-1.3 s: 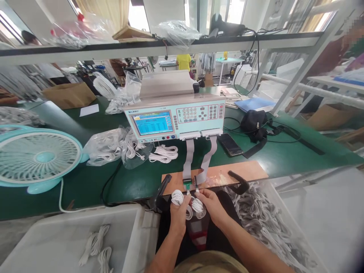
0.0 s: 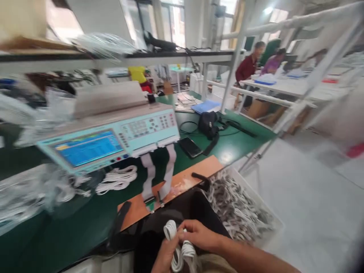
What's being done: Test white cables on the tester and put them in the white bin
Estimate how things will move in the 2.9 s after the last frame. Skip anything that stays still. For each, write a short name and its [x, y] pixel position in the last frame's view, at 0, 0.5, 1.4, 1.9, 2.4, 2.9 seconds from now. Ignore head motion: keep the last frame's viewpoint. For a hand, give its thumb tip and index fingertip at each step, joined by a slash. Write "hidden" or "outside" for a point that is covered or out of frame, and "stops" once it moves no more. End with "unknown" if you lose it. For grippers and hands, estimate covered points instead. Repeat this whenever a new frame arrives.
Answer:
coiled white cable: [189, 252] [230, 194] hidden hidden hidden hidden
coiled white cable: [172, 241] [188, 234] [178, 257] [168, 234] [167, 231] [164, 229]
left hand: [184, 231]/[187, 235] [194, 241]/[193, 226] [176, 236]/[173, 245] [160, 225]/[165, 230] [156, 224]/[159, 230] [154, 216]/[158, 226]
right hand: [181, 243]/[180, 241] [229, 190]/[229, 184] [182, 247]/[182, 245] [164, 215]/[167, 219] [161, 214]/[166, 217] [159, 213]/[163, 217]

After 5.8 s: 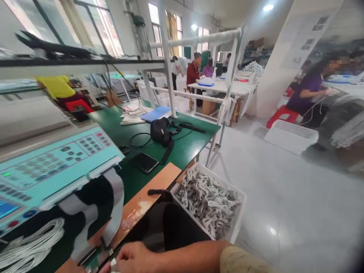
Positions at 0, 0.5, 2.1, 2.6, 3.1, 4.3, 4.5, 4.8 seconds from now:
coiled white cable: hidden outside hidden hidden [137, 271] outside stops
right hand: [117, 272]/[119, 269] [191, 183]/[191, 181] unknown

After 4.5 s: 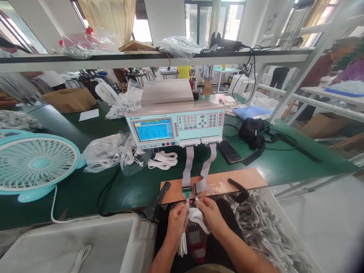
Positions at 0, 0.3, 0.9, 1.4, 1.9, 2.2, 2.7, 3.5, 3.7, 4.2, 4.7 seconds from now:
coiled white cable: [197, 217] [197, 216] [196, 219] [196, 218] [226, 234] hidden hidden hidden hidden hidden hidden
coiled white cable: [183, 243] [183, 242] [186, 240] [188, 236] [206, 241] [220, 242] [227, 240] [222, 230] [212, 243] [205, 228] [200, 219]
left hand: [190, 205]/[191, 211] [190, 204]/[190, 213] [189, 202]/[191, 209] [191, 200]/[191, 205] [209, 218]/[208, 218] [223, 224]/[219, 215] [217, 225]/[213, 226] [214, 235]/[213, 239] [205, 225]/[206, 228] [199, 215]/[200, 217] [193, 209]/[194, 210]
right hand: [196, 201]/[197, 206] [196, 201]/[196, 206] [196, 203]/[194, 207] [196, 202]/[194, 206] [224, 214]/[222, 217] [259, 219]/[258, 213] [225, 248]/[219, 235] [220, 243]/[217, 228] [220, 251]/[212, 234] [205, 215]/[207, 222] [197, 203]/[197, 209]

